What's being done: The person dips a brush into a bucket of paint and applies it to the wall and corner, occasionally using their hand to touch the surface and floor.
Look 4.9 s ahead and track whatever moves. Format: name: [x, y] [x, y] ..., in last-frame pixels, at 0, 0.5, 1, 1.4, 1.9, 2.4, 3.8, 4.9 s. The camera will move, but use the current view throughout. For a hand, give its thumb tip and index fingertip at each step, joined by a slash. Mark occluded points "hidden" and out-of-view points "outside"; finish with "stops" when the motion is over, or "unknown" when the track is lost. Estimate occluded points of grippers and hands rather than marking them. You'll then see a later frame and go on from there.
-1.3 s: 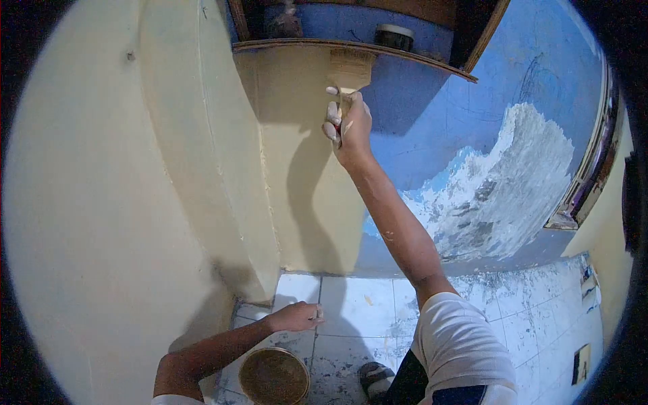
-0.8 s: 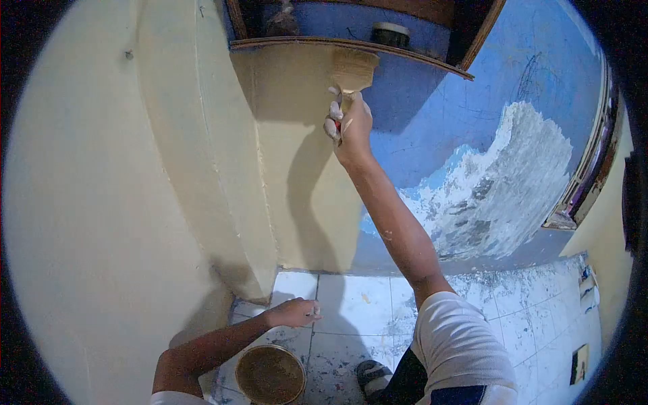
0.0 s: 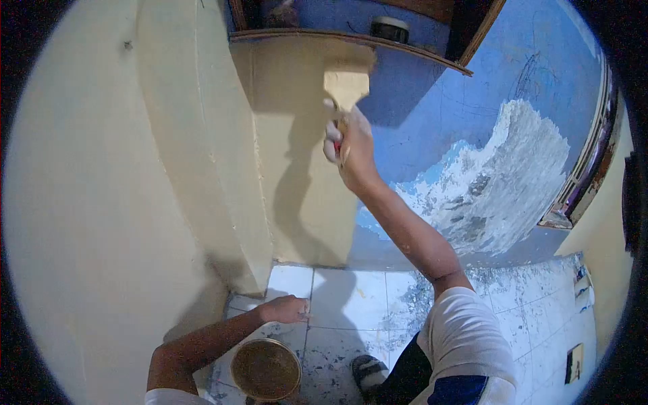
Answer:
wide paintbrush: [346, 89] [349, 95] [337, 83] [337, 199] [347, 98] [333, 214] [335, 148] [337, 205]
left hand: [310, 319]/[304, 312] [299, 319]/[293, 310] [288, 307]/[283, 297] [282, 309]/[277, 301] [288, 309]/[281, 300] [287, 316]/[280, 307] [295, 326]/[287, 317] [288, 329]/[280, 318]
right hand: [345, 110]/[329, 105] [347, 114]/[350, 115] [332, 106]/[335, 107] [334, 208]/[335, 211] [349, 118]/[350, 124] [335, 219]/[330, 220] [334, 170]/[337, 169] [330, 225]/[330, 226]

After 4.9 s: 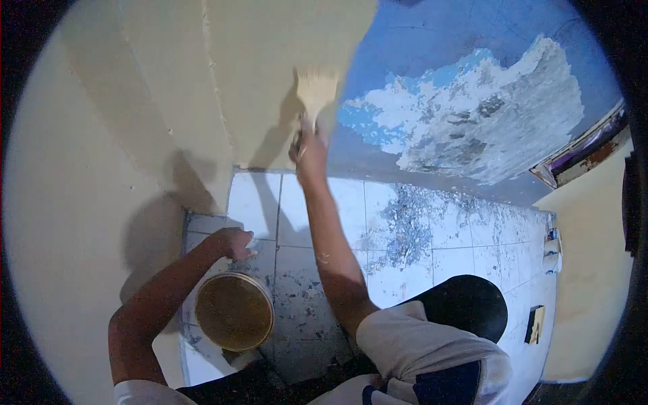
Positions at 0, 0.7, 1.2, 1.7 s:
wide paintbrush: [316, 94] [316, 16] [293, 170] [263, 170]
left hand: [254, 255]/[244, 242] [256, 261]/[248, 252] [243, 256]/[236, 245] [225, 251]/[223, 248]
right hand: [305, 120]/[304, 122] [313, 46]/[298, 51] [292, 178]/[284, 188] [277, 187]/[269, 201]

